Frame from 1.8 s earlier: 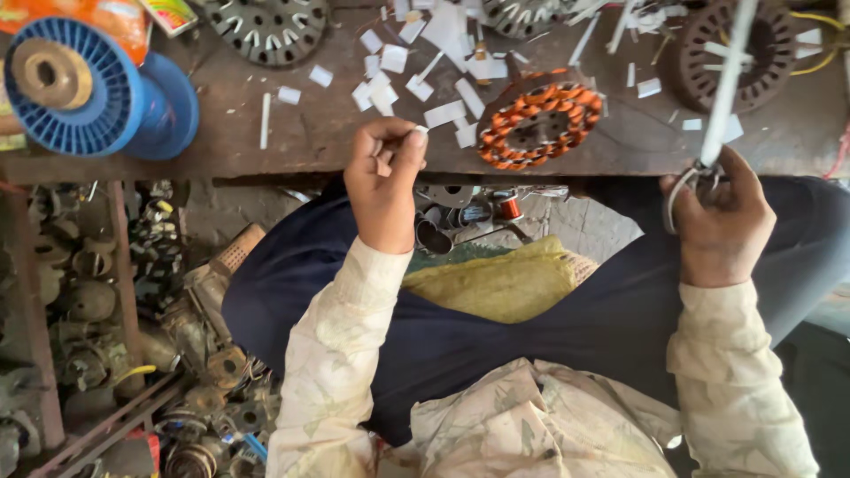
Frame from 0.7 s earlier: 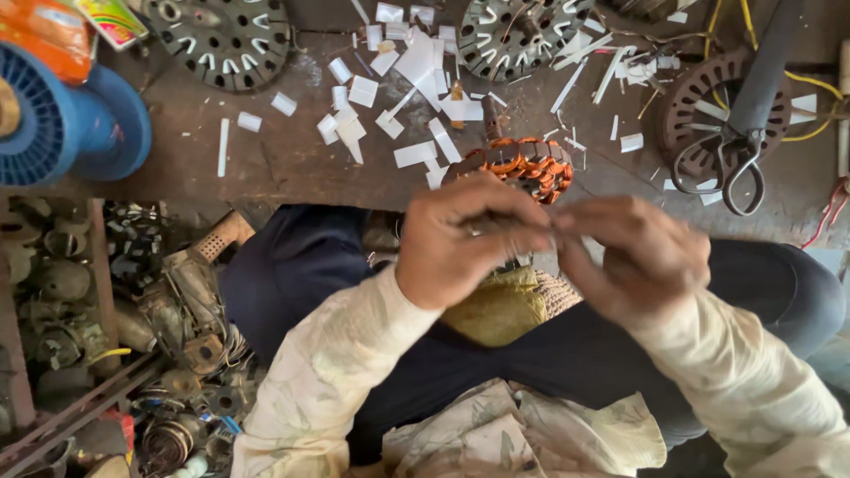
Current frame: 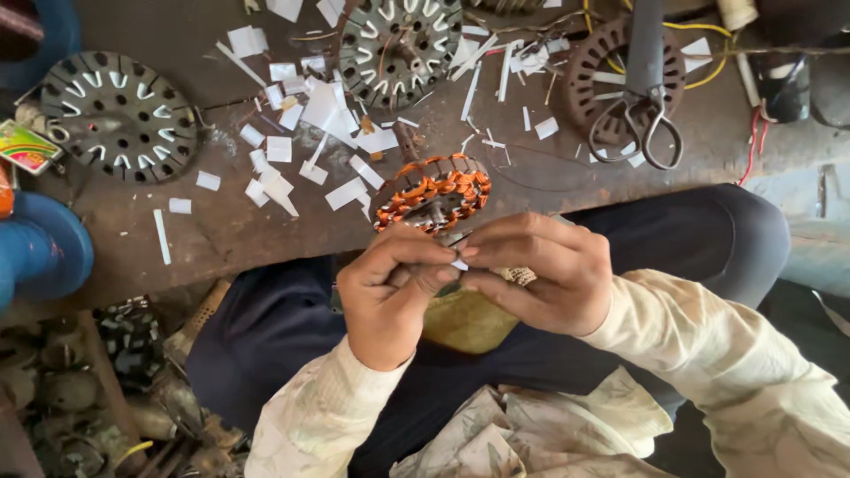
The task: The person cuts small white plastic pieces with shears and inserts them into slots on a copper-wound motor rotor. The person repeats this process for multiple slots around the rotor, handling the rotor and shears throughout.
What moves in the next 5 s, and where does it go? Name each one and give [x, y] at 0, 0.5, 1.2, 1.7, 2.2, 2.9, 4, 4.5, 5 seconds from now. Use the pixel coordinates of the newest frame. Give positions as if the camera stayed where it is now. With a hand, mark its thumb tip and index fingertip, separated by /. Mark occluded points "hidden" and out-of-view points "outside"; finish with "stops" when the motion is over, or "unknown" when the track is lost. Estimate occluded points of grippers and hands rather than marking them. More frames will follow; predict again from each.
copper-wound motor rotor: [432, 194] [432, 194] [432, 194] [432, 194] [432, 194] [440, 200] [441, 218] stops
small white plastic piece: [460, 263] [463, 273] [464, 251] [456, 259] [459, 258] [450, 176] [451, 232] stops
left hand: [452, 268]/[448, 259] [456, 276]/[449, 269] [463, 263]/[446, 225] [448, 257]/[442, 249] [447, 260]/[441, 250] [436, 204]/[420, 186] [437, 244]/[431, 236] stops
right hand: [471, 278]/[475, 254] [473, 278]/[477, 263] [484, 248]/[475, 239] [462, 270]/[469, 252] [460, 267]/[468, 245] [465, 173]/[467, 170] [466, 234]/[460, 237] stops

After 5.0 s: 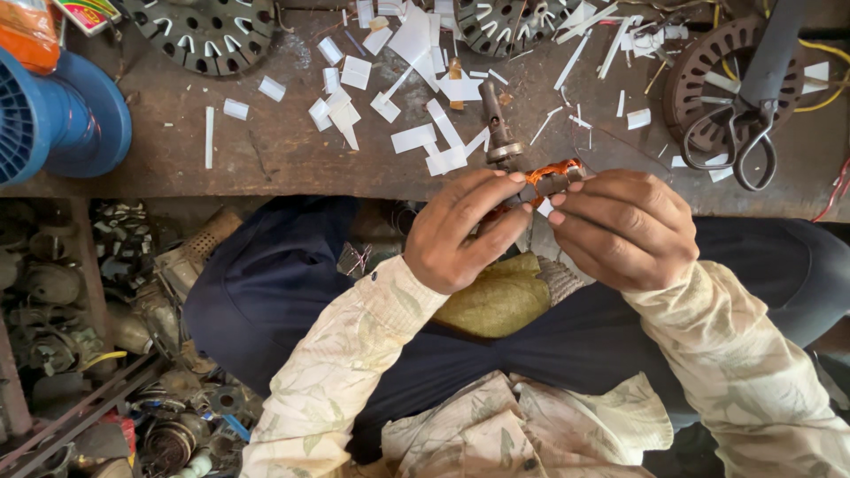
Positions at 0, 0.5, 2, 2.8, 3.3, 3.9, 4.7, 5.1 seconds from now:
copper-wound motor rotor: [531, 187] [526, 186] [525, 194] [524, 207] [511, 220] [514, 215] [536, 201] [537, 229]
left hand: [521, 214]/[522, 205] [514, 213]/[519, 202] [516, 216]/[518, 211] [523, 230]/[517, 216] [527, 239]/[523, 202] [533, 236]/[531, 200] [547, 234]/[531, 160] [549, 257]/[540, 210]
right hand: [555, 208]/[558, 212] [546, 209]/[555, 209] [538, 221]/[550, 200] [533, 226]/[554, 205] [529, 231]/[549, 211] [540, 231]/[561, 212] [569, 212]/[568, 192] [568, 241]/[566, 225]

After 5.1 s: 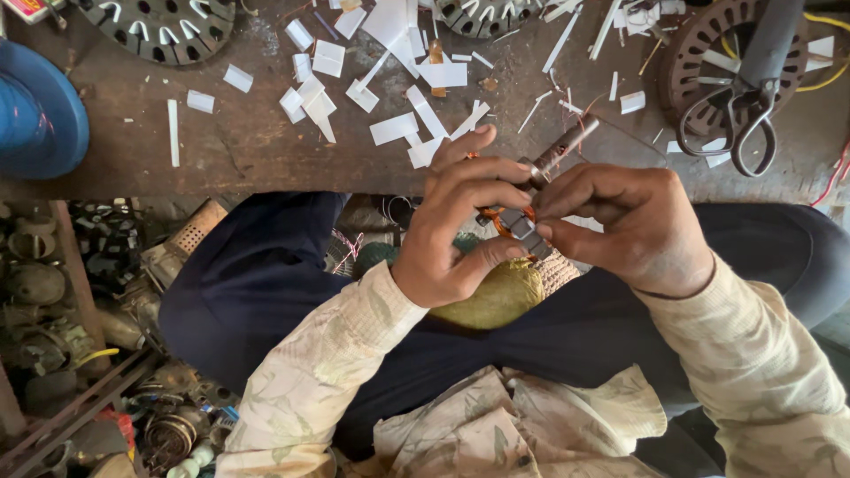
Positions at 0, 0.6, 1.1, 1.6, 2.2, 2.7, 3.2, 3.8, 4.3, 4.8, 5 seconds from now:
large metal shears: [756, 77] [756, 77] [756, 77] [756, 77] [756, 77] [756, 77] [756, 77] [757, 76] [819, 148] [412, 245] [407, 228]
copper-wound motor rotor: [518, 223] [512, 201] [512, 150] [494, 151] [505, 145] [510, 142] [502, 151] stops
small white plastic strip: [393, 129] [393, 129] [393, 129] [393, 129] [393, 129] [393, 129] [394, 131] [394, 133] [311, 86] [321, 112] [357, 134]
left hand: [531, 254]/[520, 206] [530, 234]/[517, 170] [493, 182]/[455, 120] [487, 157]/[452, 108] [489, 155]/[491, 133] [486, 150]/[498, 132] [481, 162]/[460, 120] [392, 154]/[381, 126] [316, 111]/[297, 104] [311, 134]/[293, 109] [348, 146]/[339, 128]
right hand: [550, 235]/[548, 219] [551, 209]/[550, 194] [556, 163]/[578, 132] [545, 158]/[568, 121] [507, 157]/[535, 133] [516, 172]/[542, 143] outside [713, 117]/[797, 74] [762, 163]/[837, 115] [436, 323]/[416, 263] [412, 298]/[405, 245]

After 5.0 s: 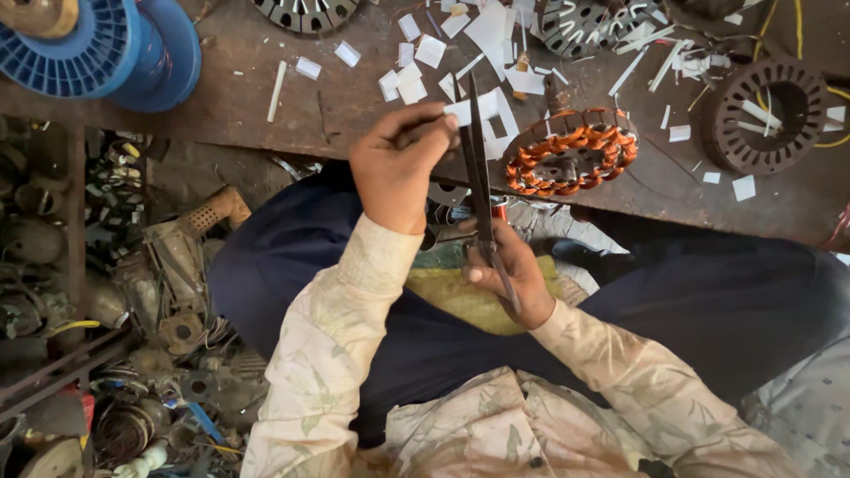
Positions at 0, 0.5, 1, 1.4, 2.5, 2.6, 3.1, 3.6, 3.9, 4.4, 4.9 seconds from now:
large metal shears: [483, 206] [479, 201] [476, 203] [480, 204] [510, 220] [618, 219] [787, 150] outside stops
small white plastic strip: [465, 112] [456, 122] [449, 126] [446, 122] [456, 115] [443, 116] [507, 111] [602, 115] [639, 153] [628, 175] [633, 181]
left hand: [446, 125]/[440, 108] [448, 131]/[442, 117] [442, 131]/[437, 121] [444, 128]/[446, 105] [455, 126]/[447, 99] [448, 122]/[441, 90] [493, 119]/[486, 107] [575, 128]/[569, 110] [613, 159]/[614, 141] [610, 178]/[614, 165] [615, 179]/[615, 166]
right hand: [470, 275]/[464, 229] [462, 266]/[462, 226] [460, 261]/[459, 228] [468, 273]/[463, 233] [494, 292]/[492, 236] [546, 299]/[551, 228] [744, 185]/[801, 166] [709, 152]/[736, 122] [650, 158]/[669, 136] [641, 181]/[657, 166] [625, 190]/[645, 174]

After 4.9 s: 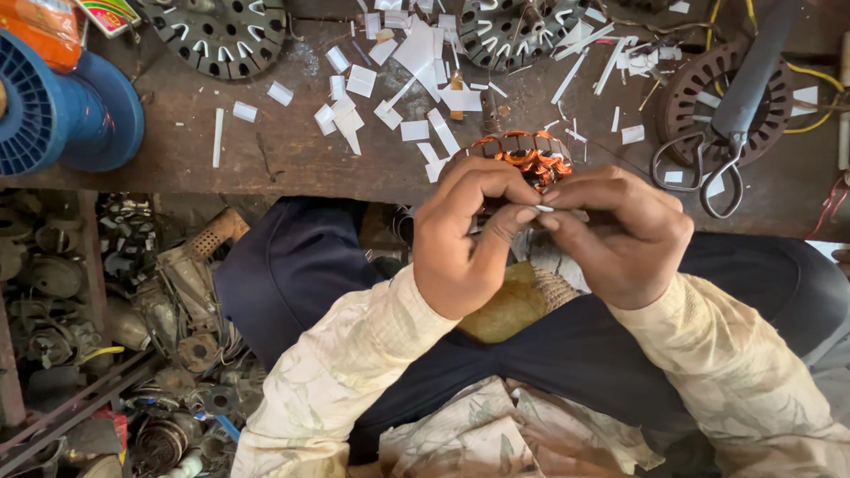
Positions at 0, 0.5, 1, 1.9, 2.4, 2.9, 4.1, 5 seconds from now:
copper-wound motor rotor: [522, 158] [522, 158] [522, 158] [522, 158] [522, 158] [521, 166] [535, 200] [535, 200]
small white plastic strip: [543, 208] [552, 214] [560, 192] [548, 232] [551, 221] [561, 154] [543, 213] [550, 215]
left hand: [526, 208]/[523, 195] [535, 220]/[545, 199] [523, 201]/[510, 157] [527, 219]/[526, 216] [538, 219]/[539, 199] [527, 184]/[518, 156] [513, 225]/[521, 207] [522, 229]/[526, 210]
right hand: [544, 214]/[560, 197] [547, 221]/[573, 206] [582, 185]/[584, 173] [551, 234]/[563, 216] [551, 228]/[571, 207] [578, 158]/[585, 151] [553, 212]/[553, 220] [561, 220]/[556, 224]

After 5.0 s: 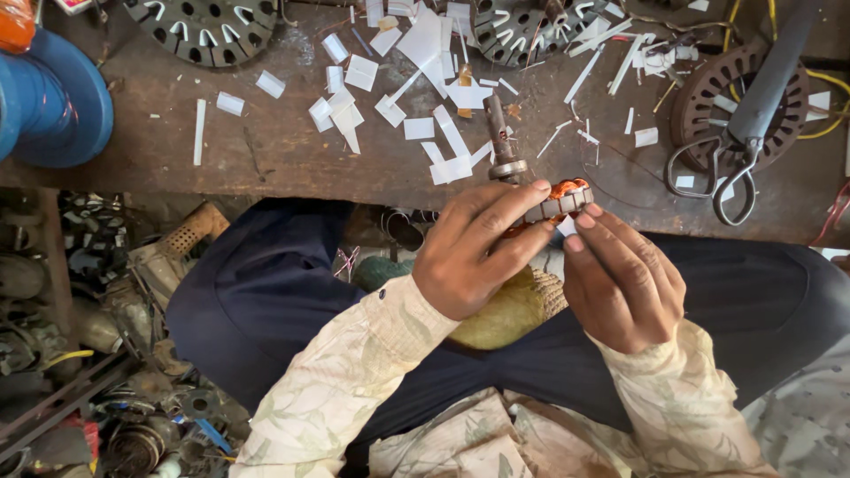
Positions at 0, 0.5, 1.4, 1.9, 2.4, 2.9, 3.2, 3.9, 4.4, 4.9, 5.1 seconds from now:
copper-wound motor rotor: [542, 207] [542, 210] [547, 216] [534, 225] [536, 227] [533, 227] [533, 212] [534, 203] [519, 200] [489, 213] [483, 213]
small white plastic strip: [567, 226] [566, 223] [569, 221] [559, 238] [557, 246] [557, 245] [549, 222] [564, 209] [568, 239] [565, 278] [540, 291]
left hand: [535, 240]/[544, 221] [542, 244]/[552, 223] [534, 239]/[510, 253] [533, 248]/[492, 258] [528, 247]/[505, 248] [524, 249]/[537, 210] [517, 236]/[542, 190] [528, 223]/[554, 171] [511, 222]/[515, 159] [501, 229]/[489, 174] [487, 228]/[460, 153]
right hand: [577, 231]/[575, 236] [571, 229]/[571, 223] [562, 236]/[576, 230] [552, 251]/[577, 228] [551, 257]/[577, 232] [547, 262]/[575, 229] [562, 220]/[570, 219] [566, 207]/[580, 209] [579, 233]/[586, 226] [567, 272]/[574, 265] [548, 285]/[551, 277]

